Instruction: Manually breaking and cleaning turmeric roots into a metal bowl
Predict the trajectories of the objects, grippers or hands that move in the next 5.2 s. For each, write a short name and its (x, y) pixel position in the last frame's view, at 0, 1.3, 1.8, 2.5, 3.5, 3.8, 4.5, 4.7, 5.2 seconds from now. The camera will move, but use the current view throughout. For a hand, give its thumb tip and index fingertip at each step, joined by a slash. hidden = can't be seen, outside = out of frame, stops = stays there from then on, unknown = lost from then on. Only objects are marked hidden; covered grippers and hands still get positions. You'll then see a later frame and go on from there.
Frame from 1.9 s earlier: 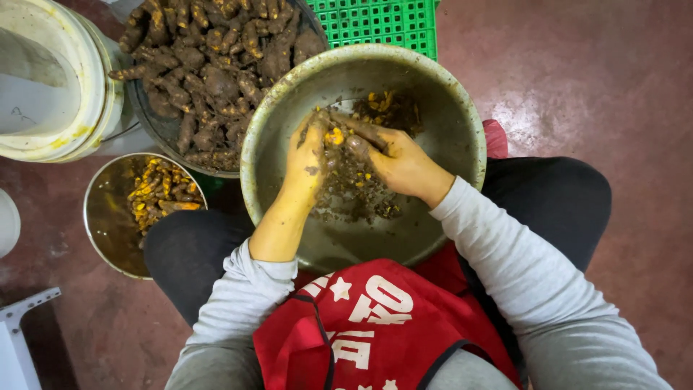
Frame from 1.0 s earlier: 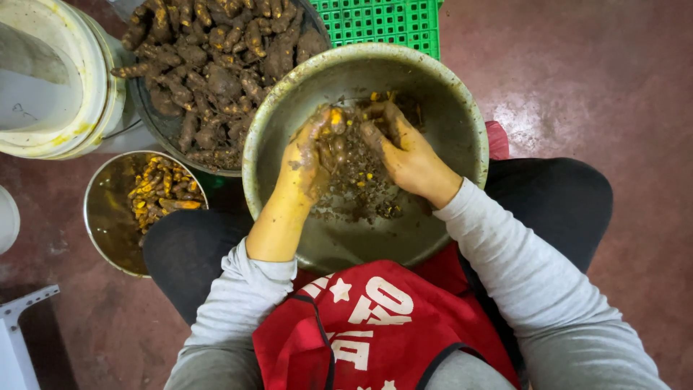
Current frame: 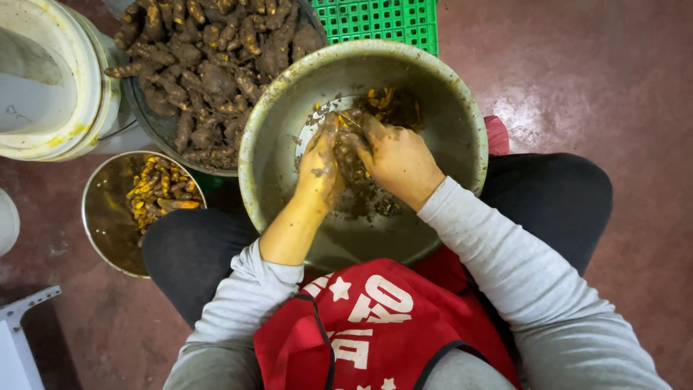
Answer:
small knife: (353, 124) (368, 124) (351, 118) (348, 125) (349, 127) (351, 129) (350, 128) (350, 130) (360, 128)
left hand: (336, 114)/(351, 118) (323, 111)/(339, 126) (316, 106)/(335, 121) (335, 111)/(346, 114) (322, 107)/(331, 118) (320, 106)/(332, 118) (320, 109)/(337, 128) (323, 109)/(339, 118) (326, 119)/(344, 122)
right hand: (348, 137)/(360, 124) (357, 124)/(364, 122) (343, 143)/(343, 92) (344, 129)/(336, 112) (345, 135)/(334, 116) (340, 140)/(331, 114) (341, 135)/(333, 118) (349, 138)/(340, 112) (346, 129)/(339, 109)

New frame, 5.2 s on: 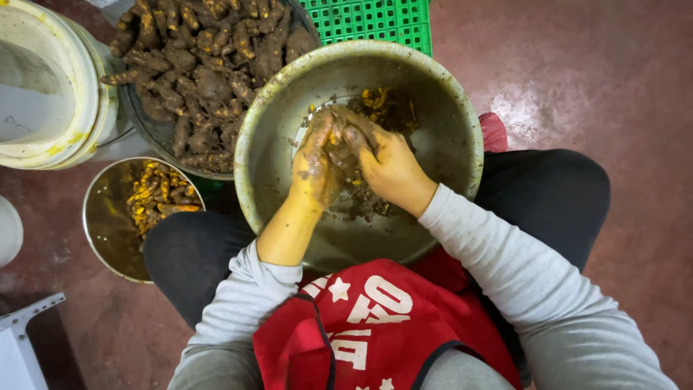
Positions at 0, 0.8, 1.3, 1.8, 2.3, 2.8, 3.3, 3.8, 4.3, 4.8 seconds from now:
small knife: (355, 128) (392, 170) (369, 120) (350, 134) (381, 172) (384, 173) (381, 175) (376, 170) (375, 173) (384, 171)
knobby turmeric root: (337, 138) (343, 135) (337, 128) (332, 143) (326, 146) (326, 151) (324, 151) (325, 141) stops
left hand: (322, 119)/(341, 122) (326, 120)/(339, 109) (331, 105)/(340, 109) (319, 118)/(335, 120) (305, 126)/(337, 140) (296, 117)/(332, 149) (302, 120)/(335, 141) (300, 105)/(345, 129) (275, 104)/(336, 124) (279, 105)/(344, 125)
right hand: (341, 129)/(334, 109) (358, 118)/(348, 104) (355, 119)/(348, 104) (351, 145)/(358, 137) (347, 167)/(350, 157) (345, 169)/(351, 164) (343, 170)/(346, 158) (340, 161)/(346, 149) (340, 163)/(348, 155) (339, 162)/(345, 155)

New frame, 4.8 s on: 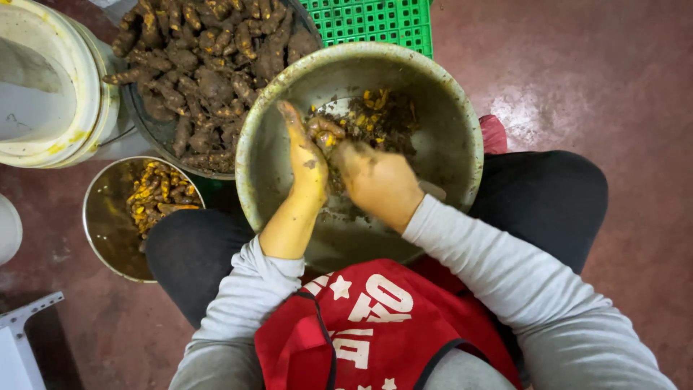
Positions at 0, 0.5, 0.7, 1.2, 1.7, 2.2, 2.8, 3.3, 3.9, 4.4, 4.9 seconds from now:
small knife: (384, 171) (388, 167) (386, 166) (370, 127) (359, 135) (372, 147) (375, 151) (381, 153) (368, 142) (382, 147) (382, 151)
knobby turmeric root: (326, 135) (329, 142) (328, 144) (330, 128) (336, 141) (336, 139) (334, 145) (333, 148) (333, 141) (328, 141) (332, 148)
left hand: (281, 105)/(344, 125) (295, 116)/(327, 119) (283, 112)/(338, 118) (324, 107)/(334, 105) (330, 115)/(335, 122) (318, 104)/(338, 118) (322, 111)/(333, 129) (336, 109)/(339, 121) (317, 103)/(336, 128) (316, 101)/(340, 122) (306, 107)/(346, 129)
right hand: (340, 162)/(346, 155) (348, 158)/(352, 148) (345, 158)/(348, 141) (349, 149)/(366, 122) (330, 163)/(355, 125) (331, 168)/(347, 139) (334, 167)/(349, 135) (330, 168)/(344, 142) (325, 170)/(351, 122) (330, 169)/(349, 146) (325, 176)/(345, 135)

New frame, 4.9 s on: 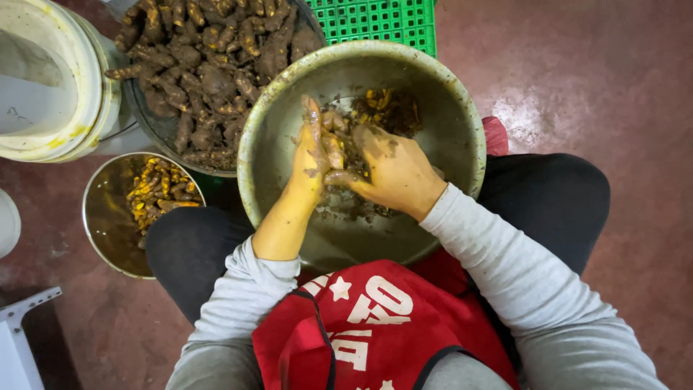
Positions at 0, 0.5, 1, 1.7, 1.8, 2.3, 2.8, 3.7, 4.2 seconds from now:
small knife: (384, 151) (374, 149) (366, 135) (392, 158) (396, 160) (370, 133) (378, 127) (399, 132) (405, 144)
knobby turmeric root: (334, 146) (340, 147) (336, 140) (339, 150) (334, 143) (339, 144) (353, 139) (340, 123) (344, 131)
left hand: (309, 105)/(348, 128) (321, 102)/(350, 132) (319, 104)/(348, 129) (320, 103)/(346, 139) (317, 98)/(342, 135) (322, 99)/(346, 133) (340, 112)/(357, 121) (337, 111)/(341, 113) (337, 122)/(343, 119)
right hand: (327, 174)/(347, 134) (327, 171)/(345, 130) (335, 154)/(345, 136) (339, 169)/(349, 141) (338, 169)/(353, 150) (329, 172)/(355, 124) (336, 156)/(349, 126) (337, 150)/(372, 117) (343, 154)/(363, 129)

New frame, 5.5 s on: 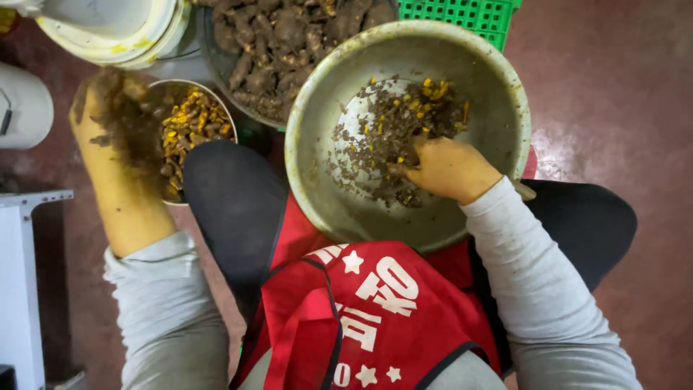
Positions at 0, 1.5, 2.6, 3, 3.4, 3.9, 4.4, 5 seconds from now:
small knife: (471, 170) (465, 169) (420, 130) (407, 136) (395, 144) (440, 113) (441, 117) (400, 137)
muddy turmeric root: hidden outside (389, 117) (387, 108) (390, 107) (394, 98) (377, 105) (384, 114)
left hand: (133, 91)/(132, 93) (340, 3)/outside (364, 90)/(382, 101) (357, 70)/(396, 93) (377, 88)/(397, 86) (402, 85)/(402, 70) (362, 66)/(392, 94) (361, 66)/(386, 96)
right hand: (391, 170)/(419, 154) (392, 169)/(412, 154) (406, 131)/(407, 123) (390, 138)/(401, 134) (382, 158)/(397, 157) (419, 113)/(419, 105) (433, 109)/(433, 97) (394, 147)/(401, 134)

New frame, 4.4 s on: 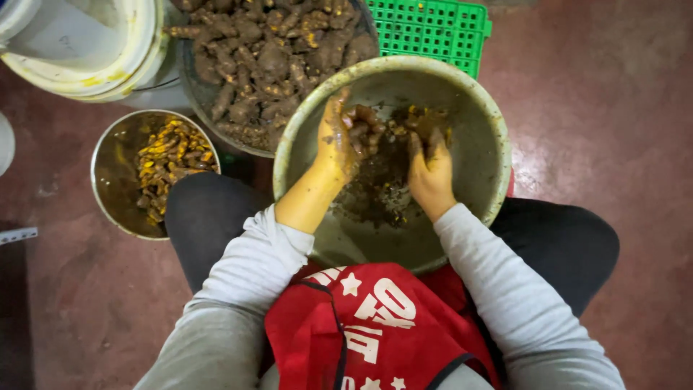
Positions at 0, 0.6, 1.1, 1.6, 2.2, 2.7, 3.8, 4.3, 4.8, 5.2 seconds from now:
small knife: (424, 141) (385, 160) (388, 159) (387, 149) (363, 169) (402, 133) (409, 125) (408, 137) (400, 138) (415, 131)
muddy turmeric root: (362, 130) (370, 140) (370, 138) (367, 138) (362, 145) (383, 140) (386, 143) (384, 146) (381, 144) (392, 140)
left hand: (346, 94)/(376, 119) (345, 95)/(370, 122) (340, 89)/(368, 124) (339, 98)/(374, 127) (326, 106)/(356, 133) (378, 111)/(385, 125) (383, 125)/(392, 119) (388, 129)/(392, 117) (384, 139)/(401, 121) (389, 129)/(397, 113)
right hand: (416, 133)/(416, 122) (380, 169)/(386, 157) (375, 167)/(388, 163) (385, 165)/(394, 154) (360, 189)/(371, 183) (372, 140)/(381, 136) (381, 155)/(420, 117) (380, 155)/(410, 126) (385, 156)/(405, 134) (390, 147)/(416, 121)

